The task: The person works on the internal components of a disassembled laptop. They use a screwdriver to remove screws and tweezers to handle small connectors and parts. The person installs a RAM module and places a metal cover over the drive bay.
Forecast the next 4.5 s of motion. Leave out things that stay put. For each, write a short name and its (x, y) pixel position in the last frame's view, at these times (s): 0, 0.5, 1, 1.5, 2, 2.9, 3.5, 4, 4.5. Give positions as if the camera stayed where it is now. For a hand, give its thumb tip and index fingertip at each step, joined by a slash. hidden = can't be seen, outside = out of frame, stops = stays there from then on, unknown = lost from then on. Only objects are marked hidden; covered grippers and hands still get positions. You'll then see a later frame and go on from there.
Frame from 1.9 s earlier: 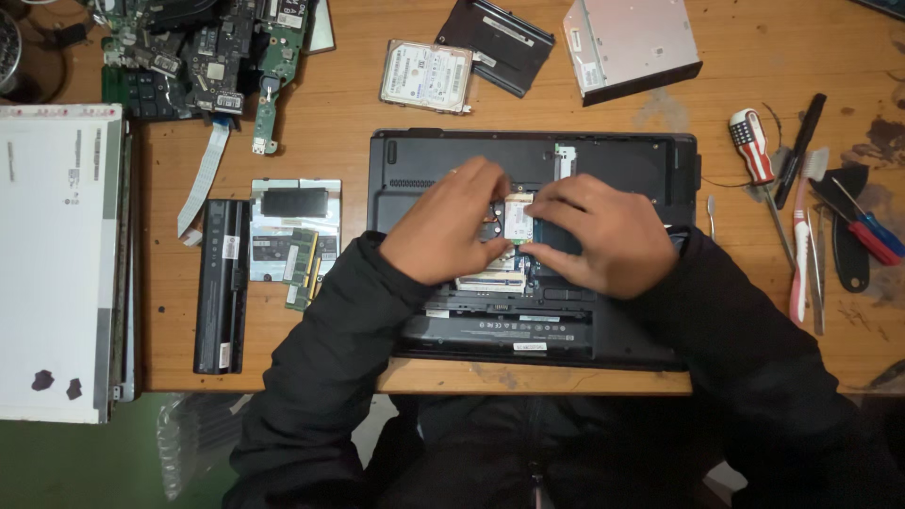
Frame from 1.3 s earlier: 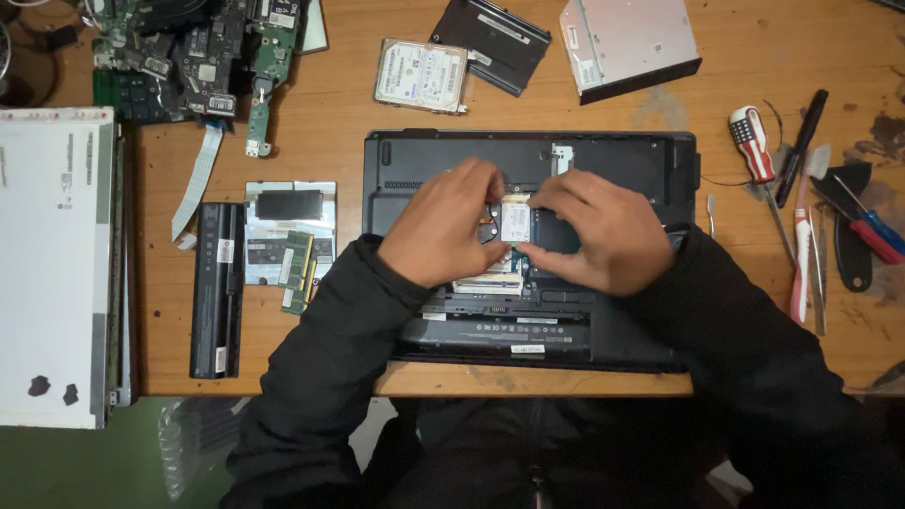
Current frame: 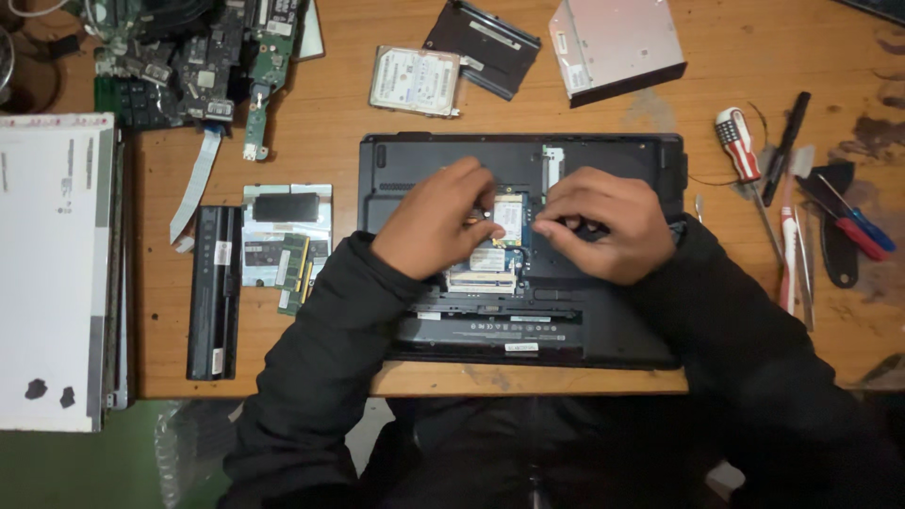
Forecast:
stars-and-stripes screwdriver: (749, 178) (816, 125) (871, 80) (848, 72) (643, 67) (614, 73) (707, 75) (669, 109) (665, 125)
left hand: (502, 235)/(485, 202) (503, 230)/(488, 202) (504, 229)/(486, 203) (505, 225)/(485, 200) (505, 226)/(487, 202) (504, 225)/(484, 201) (461, 135)/(460, 108) (455, 131)/(465, 115) (459, 131)/(467, 124)
right hand: (538, 228)/(545, 215) (730, 103)/(760, 105) (819, 100)/(848, 93) (815, 63)/(808, 26) (601, 58)/(593, 37) (585, 71)/(575, 52) (662, 69)/(645, 58) (624, 110)/(609, 99) (619, 124)/(604, 114)

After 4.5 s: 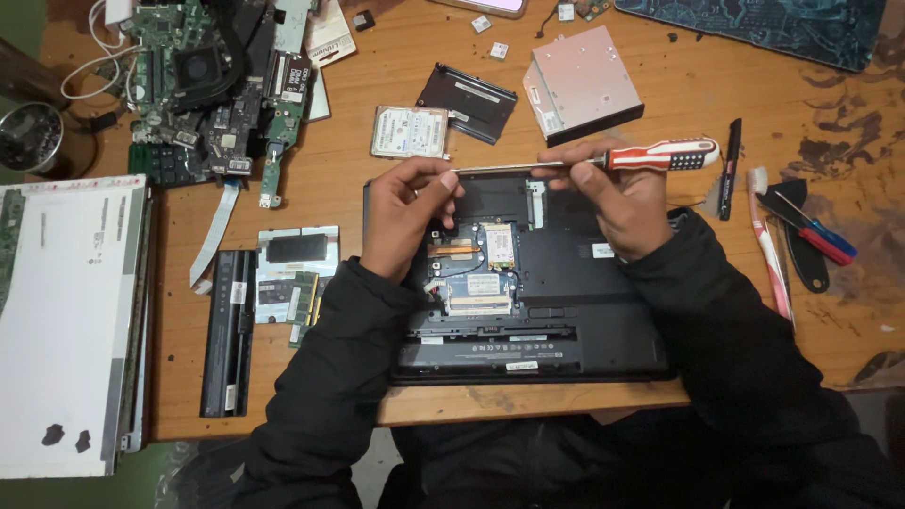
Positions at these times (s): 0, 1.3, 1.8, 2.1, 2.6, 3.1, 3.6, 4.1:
stars-and-stripes screwdriver: (612, 160) (616, 150) (616, 152) (615, 154) (619, 153) (625, 155) (632, 162) (644, 156)
left hand: (449, 178)/(456, 173) (420, 177)/(436, 170) (440, 176)/(454, 175) (441, 176)/(451, 180) (446, 183)/(459, 181) (461, 200)/(465, 198) (471, 212)/(473, 213) (482, 222)/(490, 225)
right hand: (581, 165)/(569, 159) (593, 157)/(579, 145) (588, 159)/(574, 148) (581, 161)/(569, 154) (589, 163)/(578, 154) (587, 164)/(582, 159) (587, 173)/(586, 168) (578, 187)/(561, 186)

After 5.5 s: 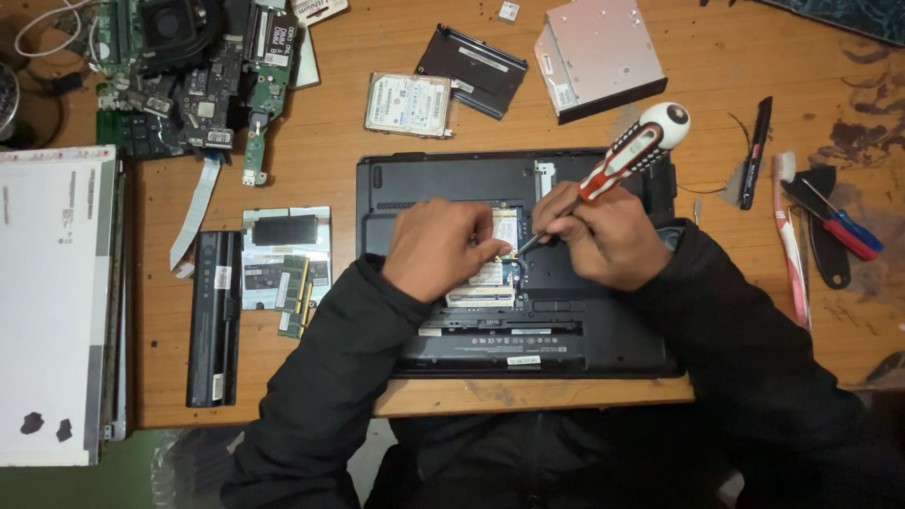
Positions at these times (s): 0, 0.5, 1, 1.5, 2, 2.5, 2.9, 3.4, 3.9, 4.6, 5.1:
stars-and-stripes screwdriver: (597, 184) (551, 212) (557, 210) (565, 226) (556, 227) (553, 224) (533, 203) (628, 125) (674, 133) (682, 138) (690, 142)
left hand: (510, 249)/(478, 245) (509, 268)/(493, 252) (512, 253)/(526, 239) (518, 255)/(530, 245) (523, 253)/(524, 241) (529, 253)/(523, 245) (523, 246)/(521, 226) (424, 170)/(434, 140) (459, 169)/(485, 166) (449, 175)/(472, 159) (470, 182)/(474, 189)
right hand: (542, 221)/(551, 231) (514, 257)/(532, 239) (521, 262)/(525, 228) (516, 269)/(535, 242) (537, 246)/(541, 243) (536, 244)/(537, 237) (519, 239)/(523, 222) (562, 182)/(554, 195) (591, 164)/(573, 176) (599, 163)/(579, 172) (599, 161)/(582, 168)

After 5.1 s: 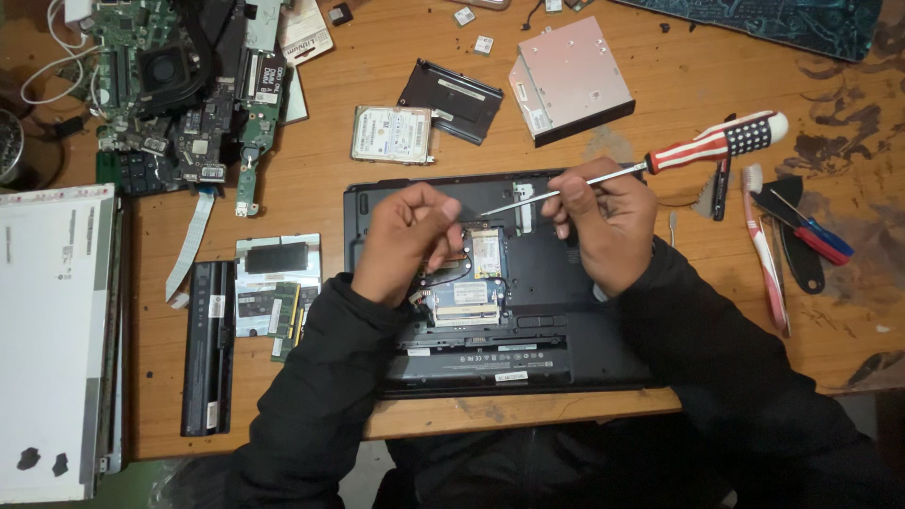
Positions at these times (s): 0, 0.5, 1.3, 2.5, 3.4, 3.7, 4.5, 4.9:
stars-and-stripes screwdriver: (653, 163) (653, 163) (646, 170) (646, 145) (594, 166) (553, 194) (489, 216) (482, 212)
left hand: (452, 207)/(456, 213) (458, 211)/(468, 203) (473, 229)/(467, 221) (470, 221)/(476, 219) (446, 336)/(447, 332) (453, 337)/(447, 335) (477, 279)/(471, 253) (469, 263)/(476, 250)
right hand: (570, 184)/(556, 190) (572, 180)/(556, 187) (562, 194)/(549, 196) (580, 181)/(564, 195) (534, 209)/(531, 222) (504, 236)/(510, 245) (463, 274)/(484, 248) (471, 275)/(478, 238)

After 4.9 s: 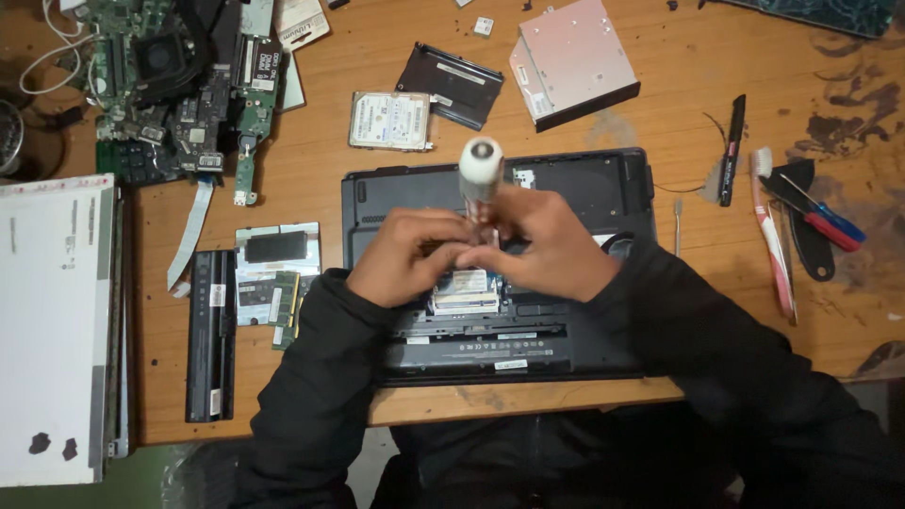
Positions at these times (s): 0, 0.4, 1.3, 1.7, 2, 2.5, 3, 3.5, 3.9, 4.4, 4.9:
stars-and-stripes screwdriver: (479, 198) (485, 223) (496, 249) (530, 211) (778, 150) (724, 211) stops
left hand: (467, 250)/(475, 237) (475, 256)/(472, 239) (467, 255)/(478, 248) (470, 251)/(481, 239) (466, 248)/(468, 240) (462, 271)/(467, 261) (466, 275)/(469, 263) (465, 281)/(464, 267) stops
right hand: (468, 262)/(476, 225) (474, 262)/(480, 241) (478, 270)/(499, 259) (509, 248)/(511, 225) (754, 194)/(765, 193) (725, 240)/(751, 226) (516, 292)/(516, 274) (497, 285)/(490, 261) (501, 268)/(490, 254) (494, 275)/(485, 258) (502, 268)/(491, 253)

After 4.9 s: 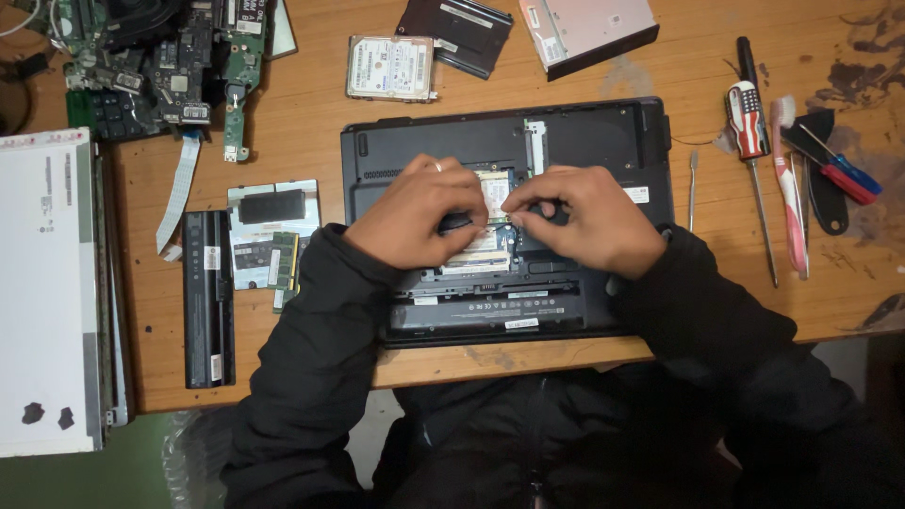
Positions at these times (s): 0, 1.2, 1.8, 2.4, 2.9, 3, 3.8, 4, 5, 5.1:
left hand: (475, 235)/(473, 227) (493, 223)/(493, 212) (493, 222)/(493, 213) (476, 243)/(476, 230) (495, 242)/(472, 237) (492, 242)/(474, 230) (479, 227)/(480, 218) (481, 228)/(481, 222) (496, 224)/(495, 217) (496, 223)/(495, 216)
right hand: (517, 223)/(505, 207) (514, 235)/(513, 217) (515, 230)/(516, 212) (520, 228)/(515, 214) (512, 236)/(513, 221) stops

